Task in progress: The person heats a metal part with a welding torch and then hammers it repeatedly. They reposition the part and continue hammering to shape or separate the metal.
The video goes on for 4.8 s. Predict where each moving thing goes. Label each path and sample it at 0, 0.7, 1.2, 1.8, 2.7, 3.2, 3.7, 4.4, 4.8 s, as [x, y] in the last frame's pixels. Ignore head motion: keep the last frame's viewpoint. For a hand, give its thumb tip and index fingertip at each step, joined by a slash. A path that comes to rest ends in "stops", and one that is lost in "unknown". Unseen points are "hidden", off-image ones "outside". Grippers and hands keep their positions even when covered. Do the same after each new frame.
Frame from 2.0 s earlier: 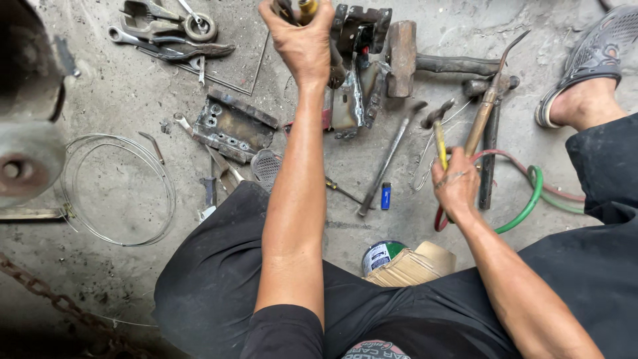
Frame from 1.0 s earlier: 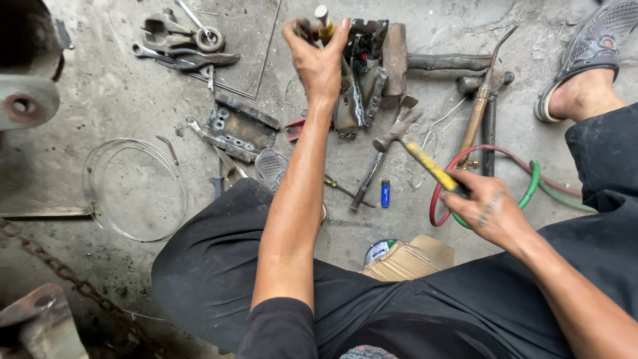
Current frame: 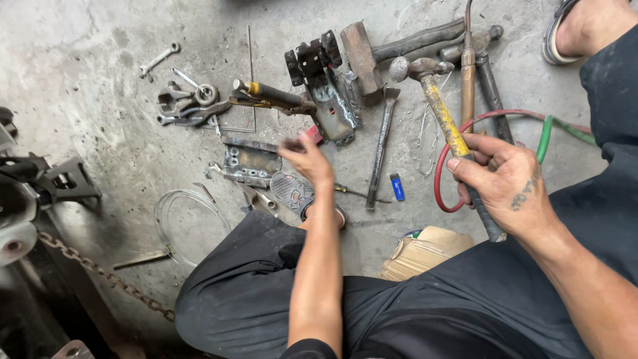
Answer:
yellow-handled hammer: [446, 124] [442, 134] [438, 137] [435, 129] [444, 108] [431, 93] [426, 108] [387, 110] [411, 141]
yellow-handled locking pliers: [271, 98] [256, 130] [262, 132] [283, 38] [302, 92] stops
welded metal bracket: [325, 88] [310, 97] [315, 96] [313, 63] [303, 63] stops
long steel chisel: [382, 148] [382, 148] [382, 148] [382, 148] [382, 148] [384, 133] [362, 133] [340, 119] [340, 115]
left hand: [305, 132]/[289, 137] [236, 115]/[245, 119] [238, 115]/[245, 124] [301, 40]/[264, 22] [362, 154]/[343, 148] [382, 168]/[374, 169] [378, 158]/[377, 159] [350, 130]/[359, 129] [358, 133]/[361, 132]
right hand: [453, 164]/[453, 143] [454, 173]/[457, 148] [449, 178]/[452, 154] [441, 172]/[445, 146] [440, 155]/[438, 136] [434, 155]/[422, 131] [425, 164]/[423, 150] [398, 151]/[401, 135] [385, 105]/[394, 84]

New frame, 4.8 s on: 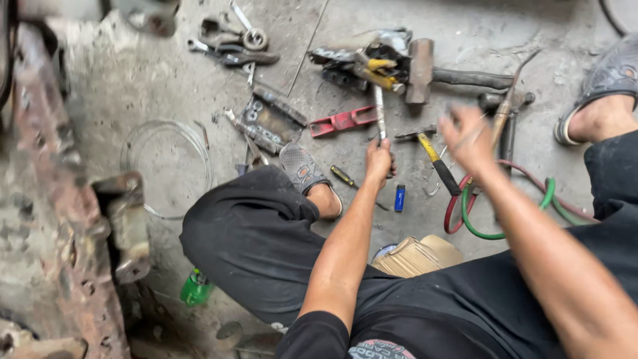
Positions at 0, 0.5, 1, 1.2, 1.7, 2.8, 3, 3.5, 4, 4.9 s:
yellow-handled hammer: [433, 156] [433, 156] [433, 156] [433, 156] [433, 156] [417, 171] [421, 159] [416, 120] outside [433, 96]
yellow-handled locking pliers: [375, 71] [374, 68] [374, 66] [377, 65] [342, 96] [321, 129] stops
long steel chisel: [381, 115] [379, 114] [377, 112] [375, 111] [377, 118] [368, 106] [376, 104] [380, 106] [379, 104] [373, 110]
left hand: [387, 138]/[387, 139] [394, 135]/[394, 142] [392, 136]/[391, 143] [390, 136]/[390, 142] [390, 137]/[390, 145] [369, 138]/[375, 144] [379, 137]/[383, 143] [388, 134]/[391, 144] [391, 131]/[388, 140] [380, 141]/[381, 149]
right hand: [436, 117]/[448, 104] [395, 86]/[406, 64] [385, 76]/[396, 56] [394, 57]/[394, 54] [366, 102]/[378, 86] [411, 189]/[426, 181] [420, 174]/[428, 176] [417, 157]/[428, 138] [471, 60]/[478, 43] [437, 128]/[437, 134]

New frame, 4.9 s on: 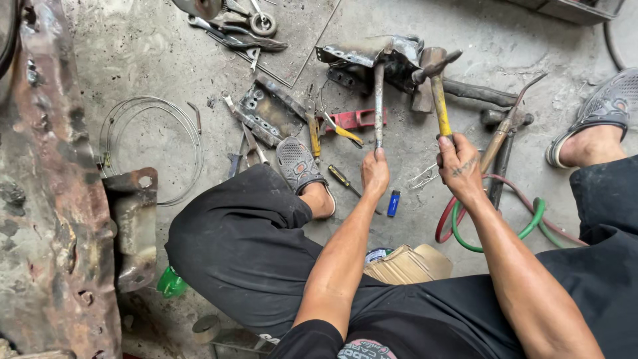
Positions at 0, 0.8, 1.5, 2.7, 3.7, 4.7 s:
yellow-handled hammer: [441, 108] [414, 119] [434, 114] [439, 107] [443, 115] [424, 125]
long steel chisel: [379, 115] [388, 124] [375, 122] [371, 121] [363, 128] [375, 135]
left hand: [380, 145]/[379, 153] [386, 166]/[384, 172] [376, 152]/[373, 161] [370, 154]/[369, 162] [365, 157]/[363, 165] [375, 164]/[373, 173]
right hand: [442, 140]/[440, 146] [414, 143]/[423, 147] [437, 145]/[435, 153] [441, 137]/[437, 144] [444, 144]/[442, 151] [424, 153]/[430, 155]

